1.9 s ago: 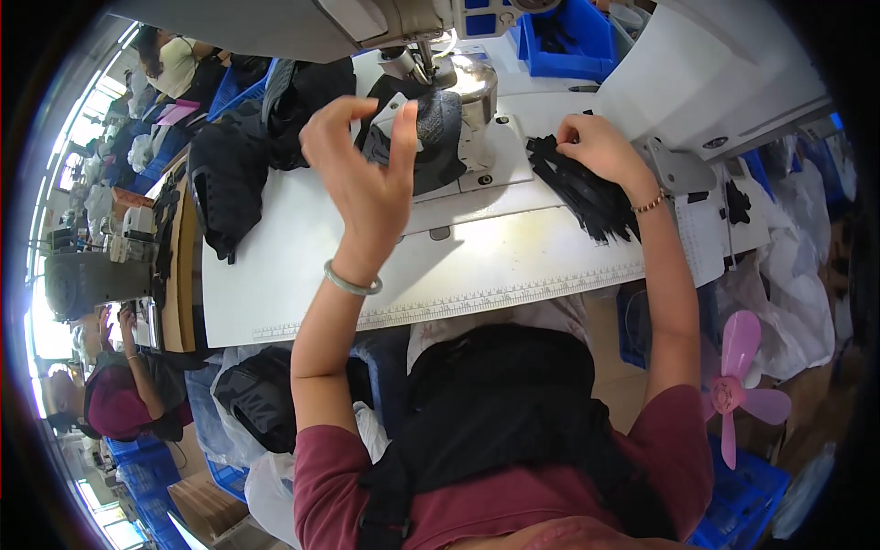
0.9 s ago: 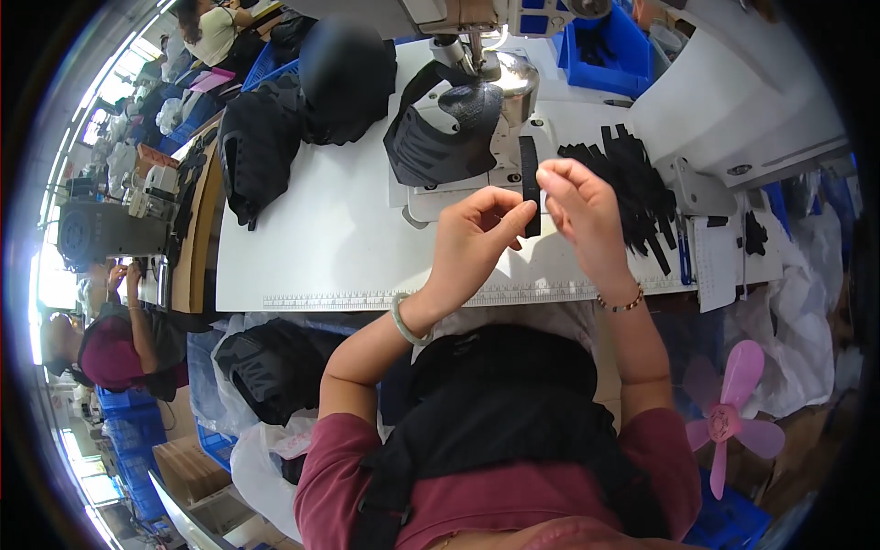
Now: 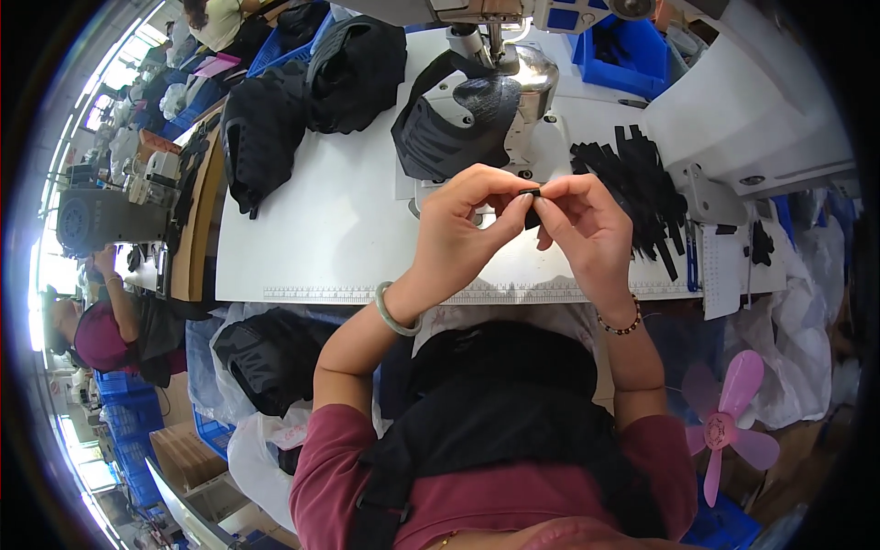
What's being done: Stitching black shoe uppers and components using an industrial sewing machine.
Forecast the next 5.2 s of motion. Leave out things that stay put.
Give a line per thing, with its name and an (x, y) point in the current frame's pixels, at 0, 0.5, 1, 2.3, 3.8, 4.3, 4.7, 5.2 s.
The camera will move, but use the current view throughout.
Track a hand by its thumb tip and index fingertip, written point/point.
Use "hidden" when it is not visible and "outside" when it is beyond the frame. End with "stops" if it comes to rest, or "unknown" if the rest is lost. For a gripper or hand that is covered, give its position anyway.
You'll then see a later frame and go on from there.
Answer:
black shoe upper: (451, 124) (451, 124) (451, 124) (461, 139) (461, 144) (453, 145) (375, 197) (361, 197)
black webbing strip: (531, 206) (529, 211) (523, 200) (486, 89) (488, 86) (482, 84) (415, 166) (382, 193)
left hand: (525, 204)/(531, 186) (515, 200)/(523, 187) (505, 197)/(504, 196) (467, 86)/(471, 99) (475, 56)/(474, 68) (469, 53)/(475, 67) (375, 192)/(393, 144) (356, 177)/(349, 130)
right hand: (542, 206)/(543, 195) (535, 200)/(543, 196) (538, 213)/(543, 175) (509, 127)/(512, 95) (511, 117)/(536, 112) (494, 120)/(526, 124) (423, 202)/(401, 122) (416, 213)/(391, 211)

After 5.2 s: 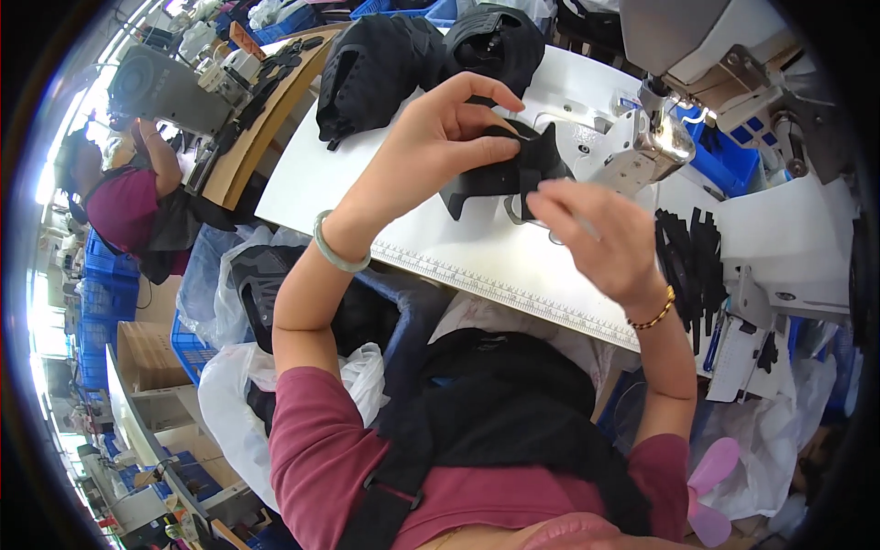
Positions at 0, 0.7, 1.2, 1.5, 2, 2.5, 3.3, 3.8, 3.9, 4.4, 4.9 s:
black shoe upper: (495, 172) (478, 188) (353, 94) (376, 82) (367, 76) stops
black shoe upper: hidden hidden hidden (482, 43) (482, 43) (476, 35) (611, 134) (636, 147) (634, 147) (629, 156) (620, 138)
black webbing strip: (531, 179) (552, 213) hidden hidden hidden hidden hidden hidden hidden hidden hidden
left hand: (509, 152)/(519, 107) (407, 151)/(398, 147) (306, 132)/(311, 115) (312, 90)/(315, 82) (539, 56)/(516, 32) (494, 25)/(487, 32) (593, 114)/(574, 128) (630, 98)/(623, 112) (630, 98)/(624, 112) (634, 102)/(634, 113) (609, 157)/(596, 154)
right hand: (552, 211)/(540, 198) (533, 225)/(541, 209) (362, 215)/(356, 202) (339, 182)/(335, 162) (444, 220)/(433, 202) (519, 214)/(509, 194) (615, 174)/(602, 183) (645, 161)/(635, 165) (646, 161)/(635, 165) (643, 167)/(631, 170) (680, 245)/(681, 241)

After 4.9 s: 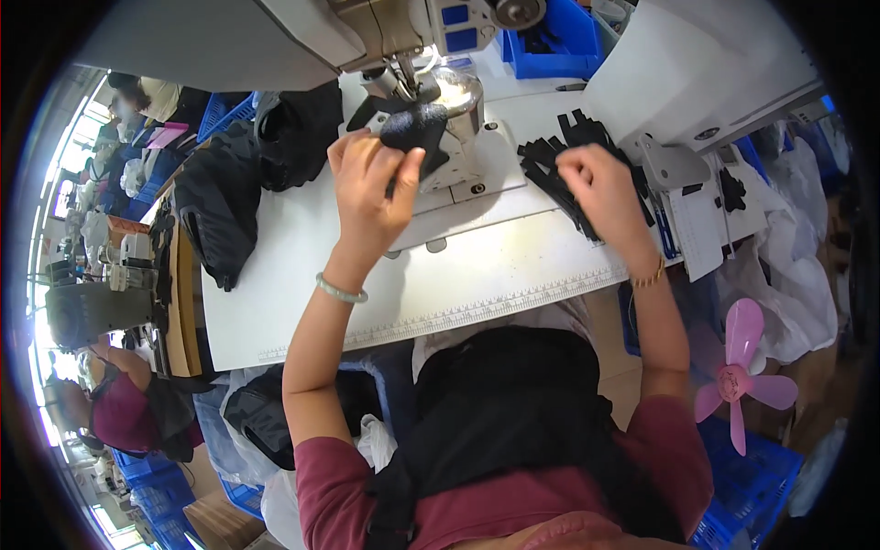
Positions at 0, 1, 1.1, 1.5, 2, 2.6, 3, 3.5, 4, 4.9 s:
black shoe upper: (410, 135) (399, 159) (399, 159) (399, 159) (399, 159) (399, 159) (399, 159) (399, 159) (399, 159) (415, 193)
black webbing strip: hidden (496, 226) (493, 232) (460, 231) (497, 236) (487, 234) (483, 235) (465, 212) (468, 205) (417, 119)
black webbing strip: hidden hidden hidden hidden hidden hidden hidden (463, 263) (463, 256) (466, 245)
left hand: (418, 157)/(403, 164) (482, 224)/(488, 223) (479, 231)/(484, 231) (463, 248)/(444, 218) (463, 249)/(468, 223) (478, 235)/(474, 216) (472, 232)/(469, 219) (453, 217)/(451, 210) (455, 206)/(456, 209) (400, 118)/(399, 134)
right hand: (561, 171)/(561, 166) (519, 225)/(517, 213) (514, 237)/(512, 222) (510, 236)/(511, 228) (508, 232)/(497, 225) (494, 228)/(497, 217) (482, 223)/(485, 209) (488, 216)/(481, 181) (486, 224)/(479, 197) (451, 138)/(488, 151)

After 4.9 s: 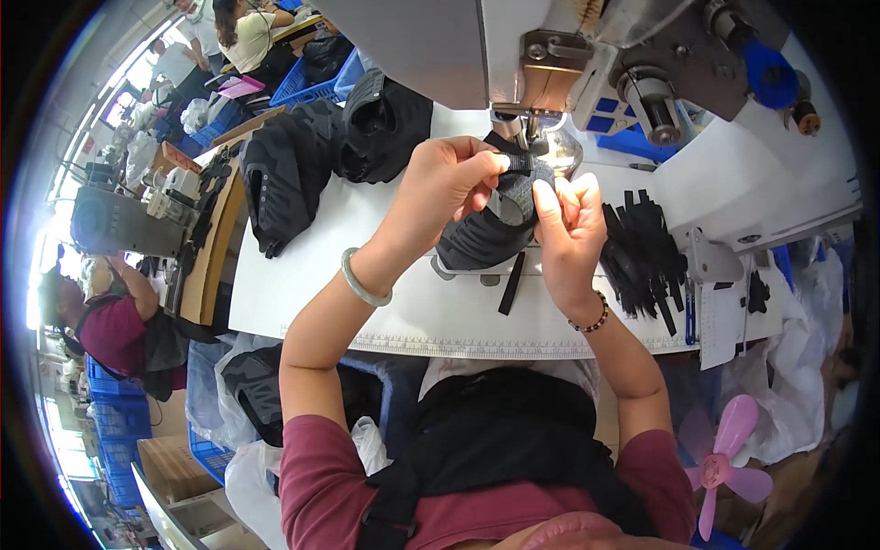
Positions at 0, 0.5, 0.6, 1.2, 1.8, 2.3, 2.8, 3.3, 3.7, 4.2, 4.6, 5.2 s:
black shoe upper: (490, 227) (490, 217) (490, 218) (484, 213) (492, 218) (482, 223) (422, 267) (401, 248) (407, 260) (378, 279) (327, 224) (291, 177)
black webbing strip: (517, 164) (520, 161) (520, 162) (527, 155) (533, 155) (525, 164) (476, 194) (424, 229) (433, 256) hidden hidden hidden
left hand: (503, 158)/(498, 171) (504, 158)/(503, 170) (506, 157)/(502, 170) (517, 155)/(506, 161) (509, 139)/(513, 145) (516, 137)/(518, 145) (420, 262)/(440, 222) (411, 227)/(411, 181) (411, 240)/(411, 199) (329, 248)/(365, 268) (272, 253)/(284, 243) (242, 185)/(250, 182)
right hand: (540, 189)/(568, 210) (534, 203)/(536, 172) (532, 204)/(535, 172) (531, 202)/(537, 170) (538, 190)/(552, 167) (548, 192)/(573, 196) (462, 255)/(467, 201) (444, 243)/(432, 228) (463, 295)/(450, 287) (409, 331)/(407, 318) (331, 327)/(331, 324) (285, 275)/(283, 255)

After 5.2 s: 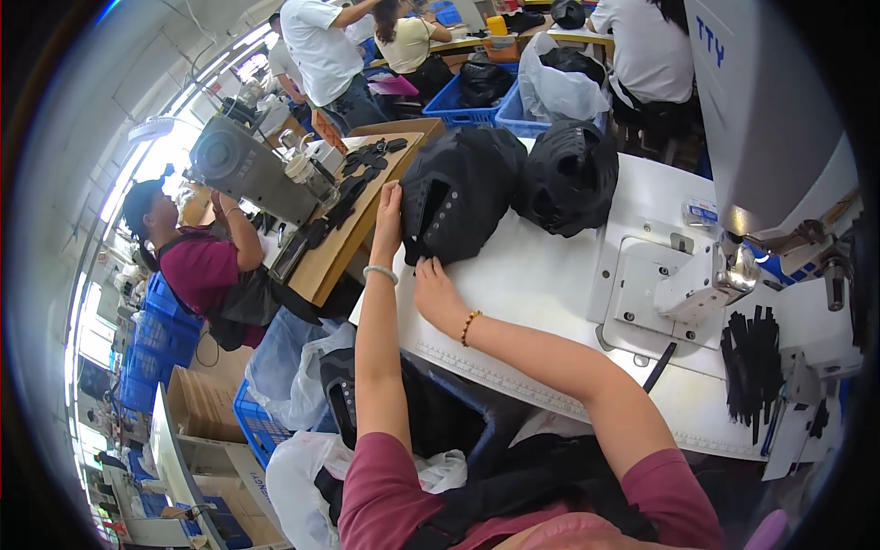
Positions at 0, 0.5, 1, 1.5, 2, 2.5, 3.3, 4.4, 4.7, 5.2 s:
black shoe upper: (568, 176) (568, 176) (571, 169) (564, 131) (612, 295) (708, 293) (704, 289) (681, 282) stops
black webbing strip: (660, 367) (660, 367) (660, 367) (660, 367) (660, 367) (660, 367) (660, 367) (660, 363) (671, 380) (684, 380)
left hand: (401, 186)/(409, 185) (535, 158)/(527, 154) (594, 160)/(586, 150) (563, 182)/(563, 179) (633, 319)/(610, 334) (705, 224)/(697, 243) (709, 235)/(706, 247) (646, 382)/(639, 373) (646, 374)/(663, 368) (672, 369)/(686, 365)
right hand: (424, 290)/(426, 270) (499, 342)/(499, 334) (596, 367)/(586, 354) (613, 334)/(617, 306) (638, 346)/(632, 344) (723, 291)/(706, 305) (711, 299)/(699, 305) (662, 357)/(668, 356) (687, 379)/(691, 354) (684, 373)/(687, 362)

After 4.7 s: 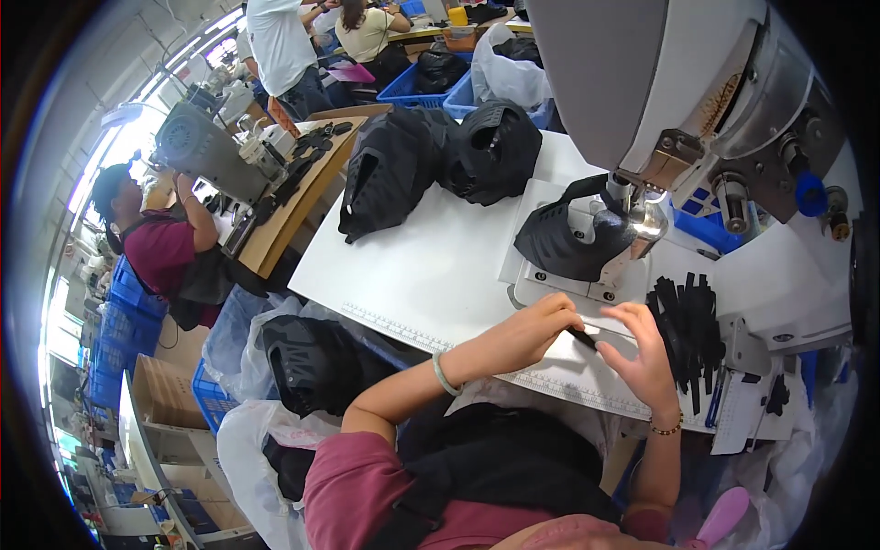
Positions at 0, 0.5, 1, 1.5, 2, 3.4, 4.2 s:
black shoe upper: (571, 236) (571, 236) (571, 236) (571, 236) (571, 236) (571, 236) (571, 273)
black webbing strip: (583, 337) (587, 330) (595, 299) (604, 312) (601, 305) (598, 289) (609, 223)
left hand: (560, 333)/(578, 326) (577, 321)/(589, 315) (571, 288)/(588, 271) (593, 303)/(611, 288) (591, 296)/(602, 285) (591, 286)/(587, 283) (600, 212)/(595, 222)
right hand: (605, 340)/(608, 313) (596, 329)/(599, 318) (603, 316)/(600, 310) (614, 311)/(611, 305) (612, 301)/(615, 296) (610, 311)/(620, 287) (624, 243)/(637, 263)

